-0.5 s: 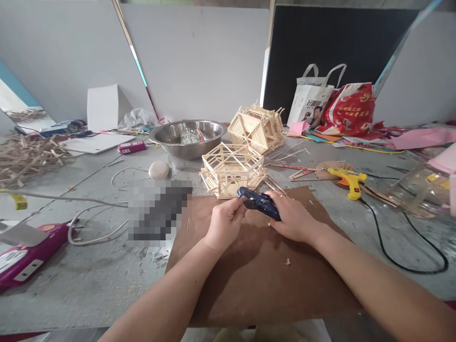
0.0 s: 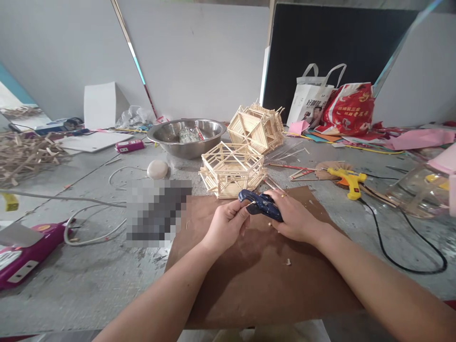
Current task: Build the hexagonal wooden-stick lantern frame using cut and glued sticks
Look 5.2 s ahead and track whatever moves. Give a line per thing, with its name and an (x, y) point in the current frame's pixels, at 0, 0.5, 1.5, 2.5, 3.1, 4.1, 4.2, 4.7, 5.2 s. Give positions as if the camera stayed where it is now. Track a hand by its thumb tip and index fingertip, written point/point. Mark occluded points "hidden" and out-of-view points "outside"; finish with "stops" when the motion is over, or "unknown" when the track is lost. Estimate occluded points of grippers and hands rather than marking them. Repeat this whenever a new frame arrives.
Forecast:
blue cutting pliers: (264, 205) (262, 205) (266, 206) (272, 203) (284, 193) stops
short wooden stick: (245, 206) (240, 205) (246, 210) (244, 196) (245, 196) (238, 188) (238, 188) (236, 185) (236, 185)
left hand: (253, 207)/(249, 222) (247, 205)/(244, 222) (253, 208)/(248, 225) (249, 200)/(248, 208) (252, 201)/(249, 207) (244, 187)/(244, 189) (242, 186)/(241, 186) stops
right hand: (274, 218)/(263, 196) (275, 215)/(267, 202) (271, 212)/(275, 208) (270, 213)/(275, 196) (262, 191)/(260, 193) (238, 184)/(239, 185) (237, 183)/(239, 184) stops

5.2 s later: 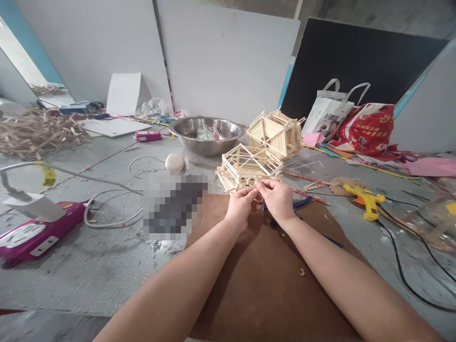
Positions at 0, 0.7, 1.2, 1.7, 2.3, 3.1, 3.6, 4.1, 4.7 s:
yellow hot glue gun: (367, 198) (367, 198) (360, 190) (376, 185) (301, 197) (287, 199) (284, 201) stops
short wooden stick: (256, 187) (259, 189) (279, 213) (275, 210) hidden hidden hidden hidden hidden
left hand: (262, 187)/(261, 191) (261, 189)/(261, 193) (281, 210)/(277, 213) (275, 208)/(273, 210) (282, 229)/(281, 233) (284, 234)/(283, 237) stops
right hand: (257, 182)/(256, 185) (262, 190)/(258, 191) (354, 191)/(360, 194) (363, 190)/(367, 192) (289, 209)/(285, 206) (283, 206)/(286, 201) stops

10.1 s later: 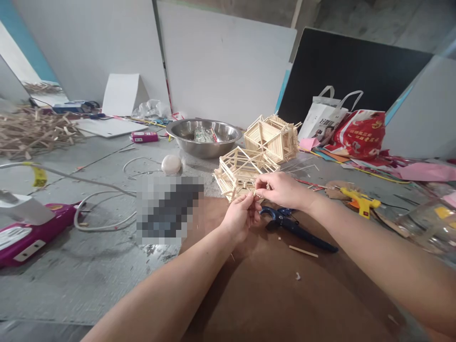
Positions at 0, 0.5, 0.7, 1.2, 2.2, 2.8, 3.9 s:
left hand: (254, 194)/(258, 199) (254, 196)/(254, 191) (254, 195)/(254, 192) (254, 190)/(252, 193) (257, 192)/(254, 192) (256, 191)/(253, 193) (259, 190)/(256, 190)
right hand: (259, 190)/(259, 193) (257, 182)/(258, 184) stops

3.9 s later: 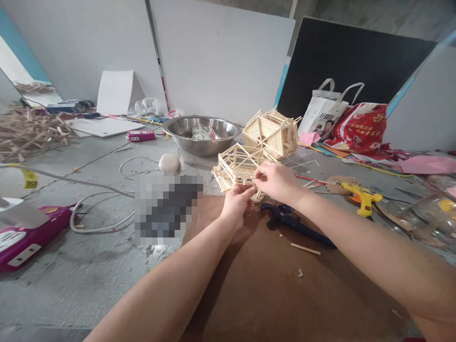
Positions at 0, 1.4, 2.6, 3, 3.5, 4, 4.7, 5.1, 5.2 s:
left hand: (259, 187)/(256, 187) (259, 188)/(255, 188) (259, 189)/(256, 189) (257, 197)/(257, 197) (271, 207)/(257, 223) (218, 174)/(220, 178) (221, 175)/(227, 179) stops
right hand: (259, 179)/(257, 182) (259, 180)/(258, 182) (255, 178)/(254, 178) (271, 171)/(268, 168) (286, 202)/(287, 213) (284, 205)/(279, 205) (264, 180)/(262, 183) (294, 165)/(293, 171) (303, 162)/(301, 168)

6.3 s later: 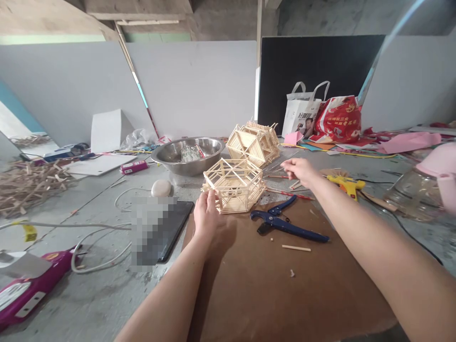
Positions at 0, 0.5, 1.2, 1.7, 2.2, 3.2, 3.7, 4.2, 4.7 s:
left hand: (212, 192)/(217, 196) (212, 192)/(217, 195) (213, 193)/(217, 194) (212, 193)/(217, 195) (212, 194)/(215, 192) (206, 195)/(205, 189) (192, 195)/(194, 192) (195, 195)/(198, 193) (195, 195)/(200, 193)
right hand: (281, 165)/(283, 168) (267, 178)/(266, 178) (278, 168)/(280, 173) (318, 155)/(319, 163) (268, 188)/(271, 191) (253, 173)/(253, 176) (261, 177)/(261, 178) (250, 173)/(248, 179) (253, 173)/(253, 175)

